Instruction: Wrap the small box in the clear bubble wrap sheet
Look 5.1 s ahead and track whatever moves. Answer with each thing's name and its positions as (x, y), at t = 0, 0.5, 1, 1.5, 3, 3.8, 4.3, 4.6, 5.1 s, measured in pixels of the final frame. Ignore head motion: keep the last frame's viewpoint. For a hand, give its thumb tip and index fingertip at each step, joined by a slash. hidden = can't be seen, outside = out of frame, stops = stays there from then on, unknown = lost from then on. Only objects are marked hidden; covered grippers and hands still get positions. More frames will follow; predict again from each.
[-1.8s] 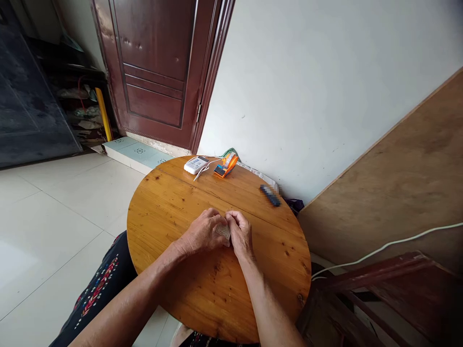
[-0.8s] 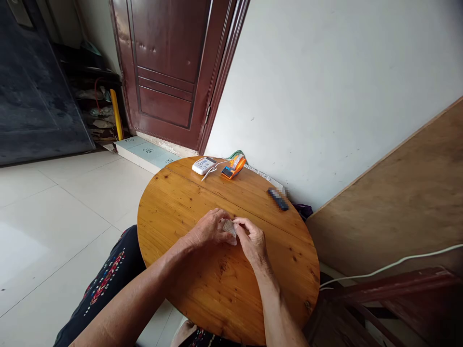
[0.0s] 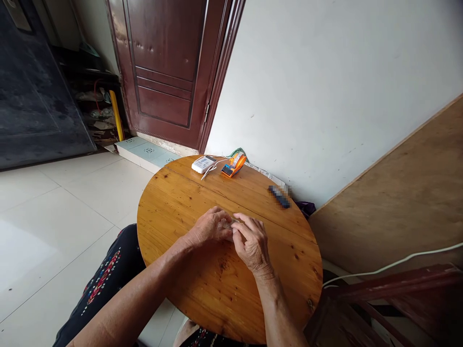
right hand: (237, 229)/(229, 227) (238, 227)/(231, 226) (239, 226)/(233, 226) (240, 225)/(235, 227) (234, 210)/(233, 205) (239, 217)/(230, 205) (243, 213)/(238, 208) (235, 215)/(233, 211) (232, 216)/(230, 209)

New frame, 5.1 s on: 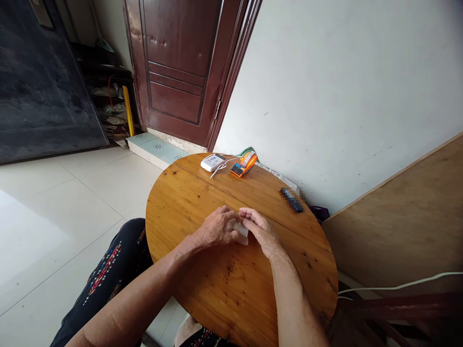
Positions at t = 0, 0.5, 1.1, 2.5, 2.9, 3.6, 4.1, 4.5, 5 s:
left hand: (246, 240)/(243, 222) (246, 242)/(242, 224) (245, 239)/(242, 223) (236, 233)/(238, 223) (240, 236)/(239, 223) (238, 234)/(239, 226) (243, 238)/(239, 226) (244, 238)/(239, 226) (241, 234)/(238, 225)
right hand: (241, 218)/(239, 211) (240, 221)/(239, 210) (245, 220)/(242, 210) (247, 210)/(246, 210) (256, 211)/(255, 213) (247, 210)/(247, 204) (243, 208)/(243, 199) (246, 211)/(245, 206) (248, 216)/(243, 209)

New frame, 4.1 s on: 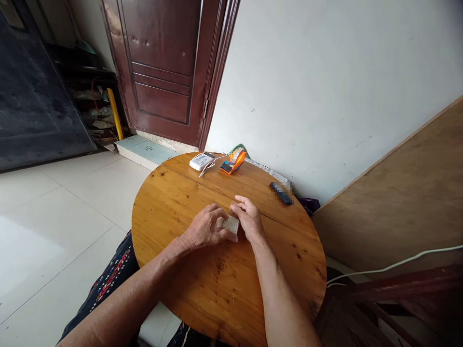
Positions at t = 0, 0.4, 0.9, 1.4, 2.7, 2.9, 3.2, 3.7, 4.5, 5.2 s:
left hand: (232, 234)/(228, 223) (233, 234)/(227, 223) (230, 230)/(227, 222) (228, 229)/(226, 221) (233, 232)/(228, 225) (234, 235)/(229, 224) (234, 236)/(230, 223) (231, 231)/(230, 223) (212, 218)/(217, 211) (221, 211)/(222, 213)
right hand: (231, 205)/(232, 196) (234, 207)/(233, 202) (235, 212)/(231, 205) (235, 217)/(228, 210) (231, 218)/(229, 206) (231, 218)/(230, 205) (232, 218)/(230, 205) (232, 217)/(230, 203) (232, 224)/(229, 210) (233, 207)/(231, 210)

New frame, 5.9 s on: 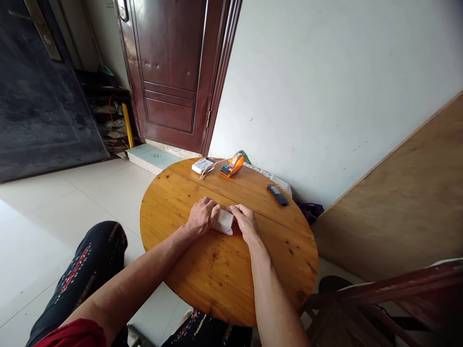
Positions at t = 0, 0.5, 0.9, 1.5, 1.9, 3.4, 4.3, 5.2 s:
clear bubble wrap sheet: (224, 222) (225, 220) (227, 220) (231, 220) (230, 223) (228, 213) (229, 216) (222, 231)
left hand: (218, 205)/(215, 212) (220, 204)/(217, 209) (224, 205)/(220, 207) (230, 220)/(227, 205) (223, 215)/(227, 211) (220, 203)/(220, 199) (209, 203)/(211, 194) (212, 231)/(221, 228)
right hand: (228, 205)/(228, 211) (226, 203)/(226, 209) (229, 201)/(229, 206) (242, 198)/(239, 198) (247, 197)/(245, 200) (239, 208)/(240, 212) (249, 215)/(252, 208) (233, 214)/(228, 210)

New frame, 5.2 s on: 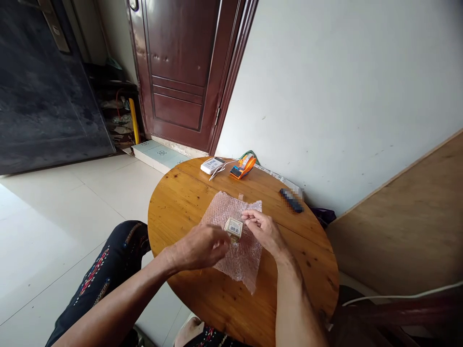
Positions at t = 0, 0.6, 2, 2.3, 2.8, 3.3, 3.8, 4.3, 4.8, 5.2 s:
small yellow and white box: (234, 229) (262, 217) (285, 236) (285, 236) (285, 236) (285, 236) (285, 236) (285, 237) (236, 229) (239, 226)
left hand: (225, 240)/(234, 237) (244, 266)/(237, 224) (241, 264)/(236, 225) (241, 261)/(235, 224) (241, 259)/(235, 223) (239, 257)/(235, 224) (242, 264)/(236, 226) (237, 266)/(237, 228) (235, 266)/(238, 224) (234, 263)/(235, 229)
right hand: (246, 221)/(240, 216) (261, 221)/(260, 214) (254, 246)/(251, 232) (254, 245)/(251, 231) (255, 246)/(253, 231) (255, 245)/(252, 231) (256, 245)/(252, 234) (281, 241)/(292, 228) (239, 238)/(243, 221) (238, 230)/(243, 221)

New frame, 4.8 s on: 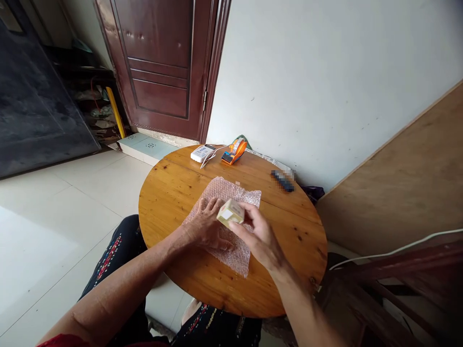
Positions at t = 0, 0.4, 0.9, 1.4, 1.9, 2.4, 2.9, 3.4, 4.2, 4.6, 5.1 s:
clear bubble wrap sheet: (228, 229) (230, 219) (227, 223) (229, 224) (224, 224) (231, 208) stops
left hand: (233, 248)/(233, 209) (232, 245)/(230, 213) (222, 244)/(217, 204) (227, 246)/(219, 206) (199, 250)/(206, 241) (209, 217)/(210, 219) (218, 197)/(221, 199) (228, 210)/(223, 205) (227, 206)/(226, 204) (226, 202)/(226, 204) (226, 201)/(224, 204)
right hand: (234, 221)/(237, 205) (233, 213)/(238, 205) (228, 221)/(232, 204) (230, 221)/(230, 203) (231, 224)/(232, 201) (236, 213)/(235, 200) (242, 214)/(241, 204) (239, 212)/(240, 215) (239, 211)/(240, 212) (247, 207)/(248, 215) (248, 205)/(250, 216)

